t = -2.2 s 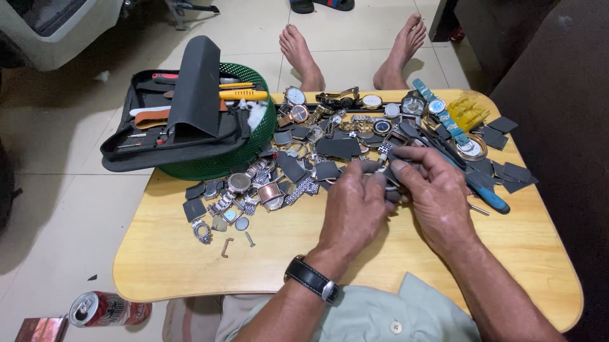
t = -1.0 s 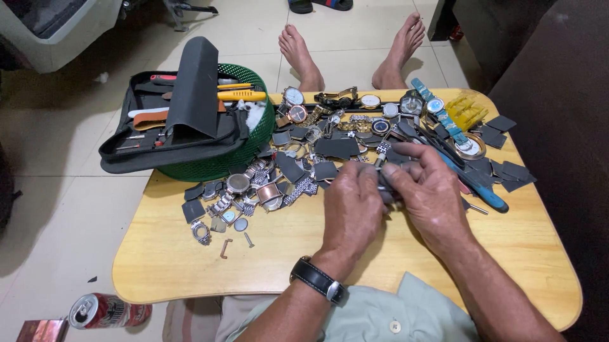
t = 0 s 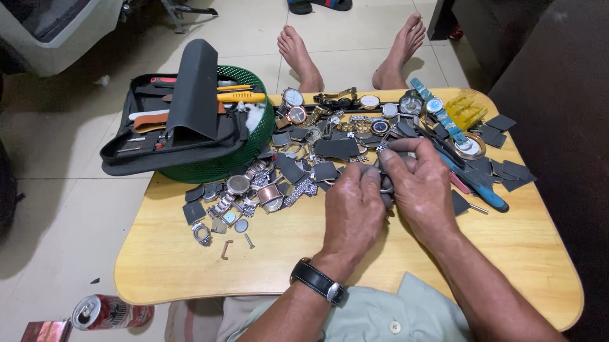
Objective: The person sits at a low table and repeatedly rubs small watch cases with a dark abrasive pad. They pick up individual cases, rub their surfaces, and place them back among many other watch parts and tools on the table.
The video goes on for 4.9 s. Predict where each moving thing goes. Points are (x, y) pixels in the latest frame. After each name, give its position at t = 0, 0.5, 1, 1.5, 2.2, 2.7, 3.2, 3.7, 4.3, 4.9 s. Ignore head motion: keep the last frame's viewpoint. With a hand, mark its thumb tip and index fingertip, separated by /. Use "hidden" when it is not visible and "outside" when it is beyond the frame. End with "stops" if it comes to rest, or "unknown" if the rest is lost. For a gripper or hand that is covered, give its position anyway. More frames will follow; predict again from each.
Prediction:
right hand: (389, 155)/(393, 143) (381, 168)/(394, 144) (386, 161)/(394, 145) (385, 168)/(397, 149) (387, 167)/(397, 146) (398, 159)/(406, 143) (387, 170)/(399, 148) (387, 163)/(398, 142) (391, 161)/(396, 149) (393, 158)/(400, 145)

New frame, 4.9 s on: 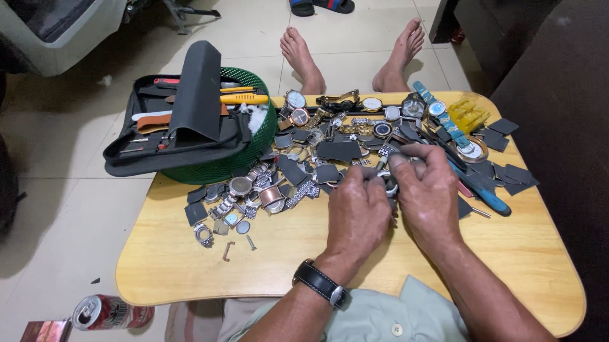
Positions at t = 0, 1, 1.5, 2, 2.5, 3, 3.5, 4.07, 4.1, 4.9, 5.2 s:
silver watch case: (388, 183) (388, 183) (382, 180) (375, 177) (388, 183) (381, 179) (388, 184) (385, 181) (389, 183) (379, 176) (388, 181)
left hand: (374, 183)/(379, 177) (375, 184)/(382, 172) (370, 183)/(376, 171) (362, 180)/(366, 167) (378, 183)/(383, 180) (372, 183)/(379, 170) (376, 182)/(387, 175) (374, 177)/(380, 171) (377, 179)/(385, 173) (367, 178)/(363, 164) (373, 179)/(380, 175)
right hand: (396, 161)/(403, 148) (399, 159)/(407, 146) (393, 169)/(403, 151) (383, 171)/(396, 152) (395, 163)/(405, 151) (394, 169)/(403, 152) (396, 165)/(407, 151) (395, 162)/(408, 148) (398, 159)/(409, 147) (392, 165)/(404, 150) (399, 159)/(407, 148)

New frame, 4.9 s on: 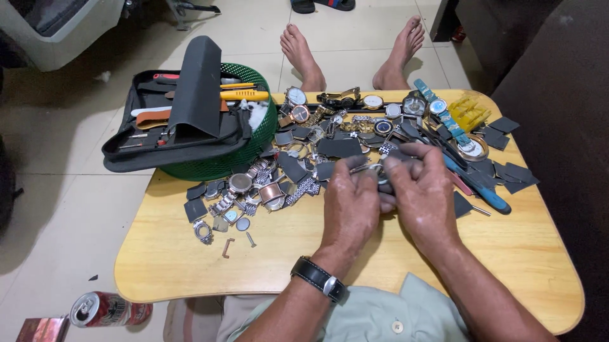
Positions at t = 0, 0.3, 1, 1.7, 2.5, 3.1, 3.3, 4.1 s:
left hand: (368, 176)/(364, 163) (374, 177)/(381, 174) (365, 177)/(369, 166) (366, 176)/(377, 168) (370, 179)/(377, 167) (377, 180)/(381, 173) (371, 181)/(378, 173) (372, 177)/(377, 169)
right hand: (393, 164)/(405, 148) (401, 158)/(409, 147) (390, 165)/(400, 151) (389, 167)/(400, 150) (397, 158)/(407, 146) (402, 155)/(409, 146) (395, 162)/(393, 152) (394, 163)/(403, 148)

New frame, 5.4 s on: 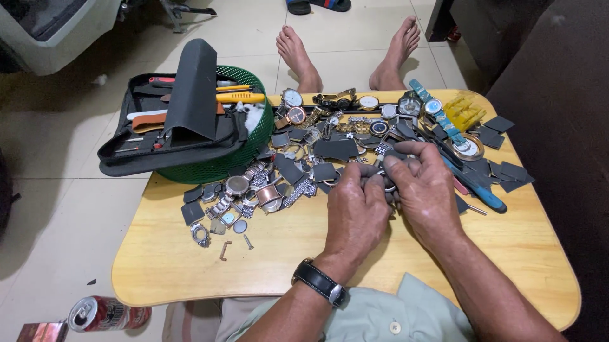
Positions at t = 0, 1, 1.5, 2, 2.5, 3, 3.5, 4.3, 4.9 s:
right hand: (390, 158)/(400, 144) (392, 164)/(400, 147) (398, 159)/(407, 148) (392, 168)/(401, 153) (398, 161)/(407, 148) (398, 165)/(405, 146) (402, 152)/(410, 143) (397, 156)/(404, 147) (398, 157)/(407, 146)

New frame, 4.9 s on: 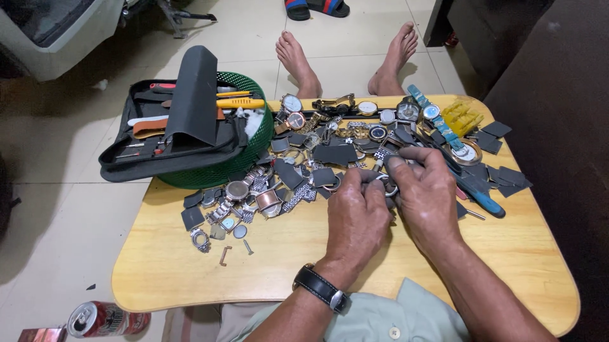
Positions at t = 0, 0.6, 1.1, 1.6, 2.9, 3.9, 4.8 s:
right hand: (395, 161)/(404, 150) (390, 170)/(401, 153) (399, 158)/(410, 147) (394, 167)/(404, 154) (381, 170)/(389, 160) (394, 160)/(403, 149) (407, 155)/(415, 149)

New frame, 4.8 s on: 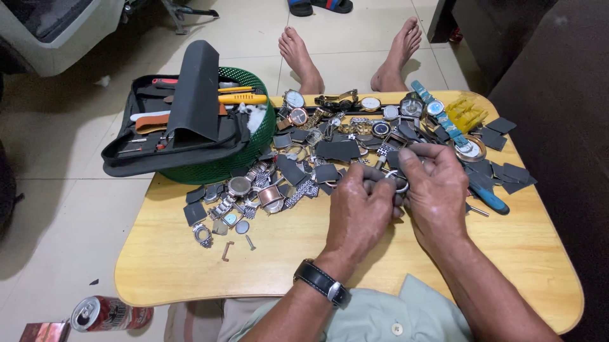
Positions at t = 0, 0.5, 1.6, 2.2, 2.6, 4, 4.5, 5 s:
left hand: (386, 184)/(388, 179) (375, 182)/(385, 176) (380, 180)/(374, 159) (377, 182)/(388, 178) (371, 178)/(383, 175) (383, 179)/(389, 177) (380, 182)/(389, 177) (375, 180)/(381, 175)
right hand: (411, 152)/(419, 145) (395, 167)/(409, 152) (399, 161)/(404, 152) (395, 163)/(404, 153) (390, 173)/(398, 162) (408, 162)/(419, 150) (411, 162)/(420, 150) (401, 166)/(410, 158)

